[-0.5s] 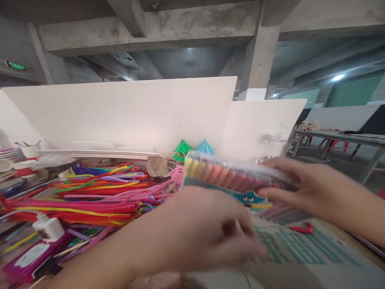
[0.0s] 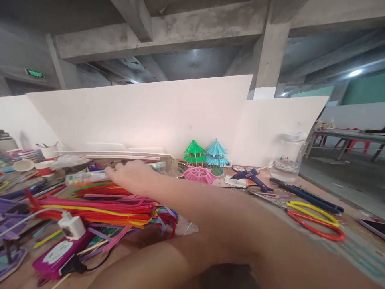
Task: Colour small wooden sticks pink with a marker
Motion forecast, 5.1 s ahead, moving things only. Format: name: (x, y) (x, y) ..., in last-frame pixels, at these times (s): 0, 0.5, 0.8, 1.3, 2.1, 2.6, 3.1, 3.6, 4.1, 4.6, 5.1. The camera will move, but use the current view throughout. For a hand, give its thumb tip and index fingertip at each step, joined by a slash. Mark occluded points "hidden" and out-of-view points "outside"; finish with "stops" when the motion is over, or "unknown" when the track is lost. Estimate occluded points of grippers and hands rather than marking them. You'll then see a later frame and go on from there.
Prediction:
clear plastic marker case: (111, 173) (122, 174) (148, 170) stops
pink marker: hidden (196, 205) (217, 205) (245, 205) (242, 199) (283, 176) (279, 180) (270, 200) (302, 234) (276, 193) (267, 201)
pink marker cap: hidden (208, 206) (225, 204) (249, 203) (254, 203) (286, 193) (284, 197) (278, 222) (237, 209) (214, 202) hidden
right hand: (122, 173)/(114, 172) (150, 187)/(146, 182) (245, 195)/(238, 196) (247, 215)/(233, 202) (249, 203)/(247, 207) (277, 183)/(273, 188) (272, 185)/(271, 190) (256, 190)/(247, 214) (258, 230)/(254, 239) (251, 188)/(257, 199) (245, 199)/(243, 202)

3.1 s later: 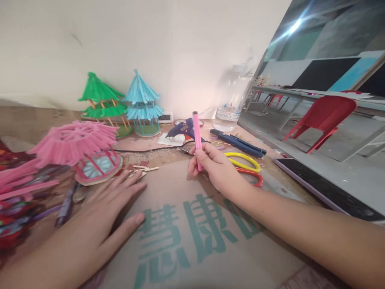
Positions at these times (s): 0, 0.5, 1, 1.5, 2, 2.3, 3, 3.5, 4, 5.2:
pink marker: (197, 140) (136, 210) hidden (176, 172) (166, 186) (170, 181) (164, 186) (156, 197) (157, 194) (148, 210)
pink marker cap: (200, 166) (132, 282) (106, 220) (97, 199) hidden hidden hidden hidden (93, 201) (113, 215)
right hand: (190, 149)/(191, 156) (108, 188)/(124, 225) outside (142, 168)/(160, 180) (133, 190)/(144, 188) (136, 180)/(146, 183) (140, 186)/(152, 186) (140, 195)/(143, 196) (141, 193)/(147, 195) (133, 198)/(141, 209)

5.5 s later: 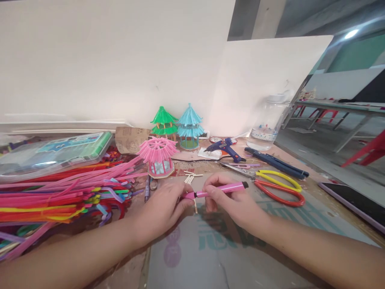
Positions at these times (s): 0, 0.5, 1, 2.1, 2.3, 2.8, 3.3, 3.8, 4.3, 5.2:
pink marker: (223, 189) (220, 193) (229, 176) (215, 187) (215, 187) (215, 187) (218, 187) (217, 191) stops
pink marker cap: (189, 196) (190, 199) (178, 182) (177, 174) stops
left hand: (188, 197)/(190, 199) (188, 201)/(191, 205) (179, 185)/(176, 195) (194, 214)/(195, 213) (193, 213)/(193, 202) (194, 209)/(191, 202) (194, 209)/(192, 201) (194, 209)/(191, 201) (193, 209)/(191, 202) (186, 197)/(195, 202)
right hand: (204, 186)/(207, 194) (196, 196)/(203, 202) (214, 171)/(214, 182) (202, 191)/(205, 191) (203, 192)/(206, 191) (202, 192)/(206, 191) (203, 191)/(205, 193) (202, 195)/(206, 198) stops

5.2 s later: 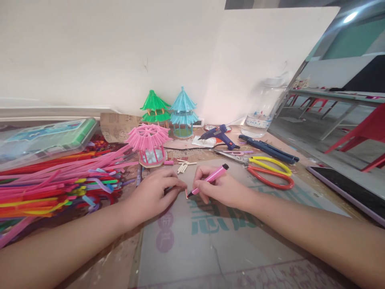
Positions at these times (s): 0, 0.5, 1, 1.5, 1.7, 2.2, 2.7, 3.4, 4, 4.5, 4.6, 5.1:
small wooden stick: (186, 193) (187, 194) (187, 194) (183, 202) (185, 200) (185, 196) stops
left hand: (178, 186)/(186, 190) (180, 187)/(188, 191) (179, 187)/(188, 191) (182, 205)/(184, 197) (180, 202)/(184, 198) (177, 188)/(185, 194) stops
right hand: (194, 185)/(198, 188) (194, 185)/(198, 188) (195, 182)/(198, 186) (184, 186)/(195, 193) (184, 185)/(195, 192) (191, 185)/(196, 187) (192, 183)/(197, 186) (191, 188)/(196, 189) (192, 186)/(196, 188) (191, 189)/(195, 191) (190, 189)/(195, 190) (192, 183)/(197, 186)

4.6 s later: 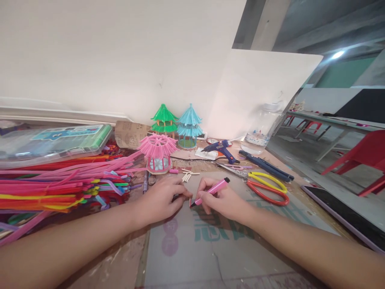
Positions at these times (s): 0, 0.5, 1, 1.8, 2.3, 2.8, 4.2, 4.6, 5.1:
pink marker: (211, 192) (211, 187) (213, 189) (211, 189) (212, 188) (211, 190) (210, 187) (211, 184) (211, 184)
left hand: (184, 196)/(189, 202) (185, 196)/(191, 201) (185, 195)/(191, 202) (186, 201)/(192, 202) stops
right hand: (196, 196)/(201, 198) (198, 192)/(202, 194) (198, 192)/(202, 194) (198, 193)/(202, 195) (199, 191)/(202, 193) (197, 191)/(201, 195) (198, 189)/(201, 192) stops

